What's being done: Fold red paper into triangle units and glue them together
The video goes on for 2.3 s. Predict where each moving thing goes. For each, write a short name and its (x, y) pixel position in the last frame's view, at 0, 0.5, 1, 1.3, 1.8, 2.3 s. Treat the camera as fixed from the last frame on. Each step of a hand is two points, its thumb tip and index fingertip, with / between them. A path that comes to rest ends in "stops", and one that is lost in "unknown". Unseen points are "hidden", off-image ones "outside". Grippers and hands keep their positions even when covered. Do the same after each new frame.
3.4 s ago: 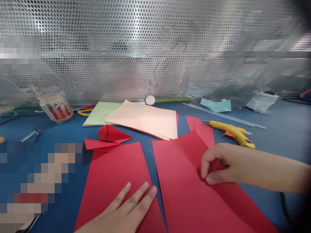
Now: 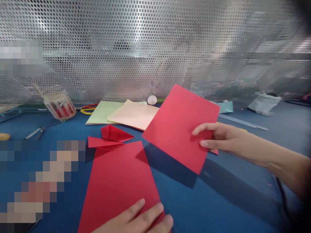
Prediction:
red paper sheet: (182, 126) (169, 130) stops
red paper sheet: (121, 188) (126, 188) (125, 183) (127, 174) (145, 177) (147, 173)
right hand: (194, 141)/(189, 137) (178, 142)/(170, 137) (174, 151)/(167, 147) (173, 171)/(162, 149) (204, 149)/(172, 154) (181, 153)/(179, 156)

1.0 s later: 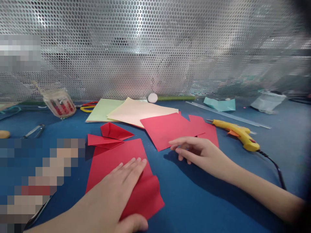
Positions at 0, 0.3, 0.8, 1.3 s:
red paper sheet: (124, 181) (126, 172) (144, 176) (146, 171)
left hand: (143, 214)/(145, 165) (142, 191)/(152, 162) (134, 148)/(129, 138) (108, 134)/(131, 138)
right hand: (174, 150)/(167, 146) (173, 170)/(161, 147) (206, 148)/(172, 152) (182, 152)/(179, 154)

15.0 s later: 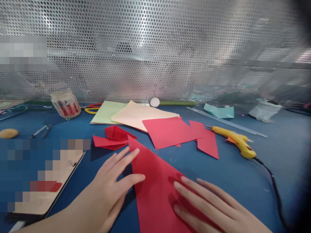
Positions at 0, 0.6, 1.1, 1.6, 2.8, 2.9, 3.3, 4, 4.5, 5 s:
red paper sheet: (158, 191) (147, 176) (151, 178) (150, 177) (148, 174) (148, 174) (149, 175) (150, 176) (149, 178) (147, 179)
left hand: (117, 182)/(144, 177) (129, 205)/(139, 188) (131, 177)/(140, 153) (126, 185)/(139, 192) outside/(160, 199) outside/(159, 199) outside/(160, 200) outside/(156, 200) (127, 195)/(139, 199) (130, 188)/(141, 173)

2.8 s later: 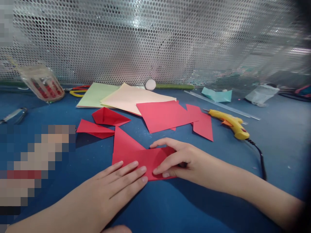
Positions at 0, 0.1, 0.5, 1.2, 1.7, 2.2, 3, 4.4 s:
red paper sheet: (138, 159) (139, 159) (140, 159) (141, 161) (139, 163) (138, 163) (138, 169) (138, 165)
left hand: (137, 232)/(150, 182) (137, 230)/(150, 182) (134, 228)/(150, 183) (128, 217)/(146, 184) (115, 181)/(128, 183) (119, 174)/(132, 158) (128, 174)/(127, 137) (138, 171)/(135, 139)
right hand: (161, 174)/(151, 176) (163, 174)/(153, 173) (169, 177)/(157, 166) (172, 174)/(156, 169) (166, 174)/(160, 185) (161, 167)/(150, 176) (169, 164)/(154, 180) (162, 186)/(143, 188)

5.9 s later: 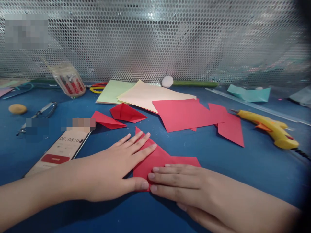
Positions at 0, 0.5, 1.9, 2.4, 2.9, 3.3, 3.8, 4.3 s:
red paper sheet: (155, 162) (155, 162) (150, 163) (156, 165) (156, 161) (158, 168) (160, 160) (159, 159)
left hand: (152, 182)/(153, 145) (151, 184)/(153, 146) (151, 184)/(154, 144) (150, 182)/(156, 146) (150, 183)/(169, 170) (142, 185)/(173, 190) (143, 191)/(174, 191) (139, 193)/(167, 194)
right hand: (179, 202)/(147, 195) (180, 203)/(150, 198) (177, 187)/(165, 194) (171, 173)/(158, 155) (176, 157)/(160, 155) (179, 157)/(160, 162) (181, 158)/(167, 166) (175, 182)/(165, 169)

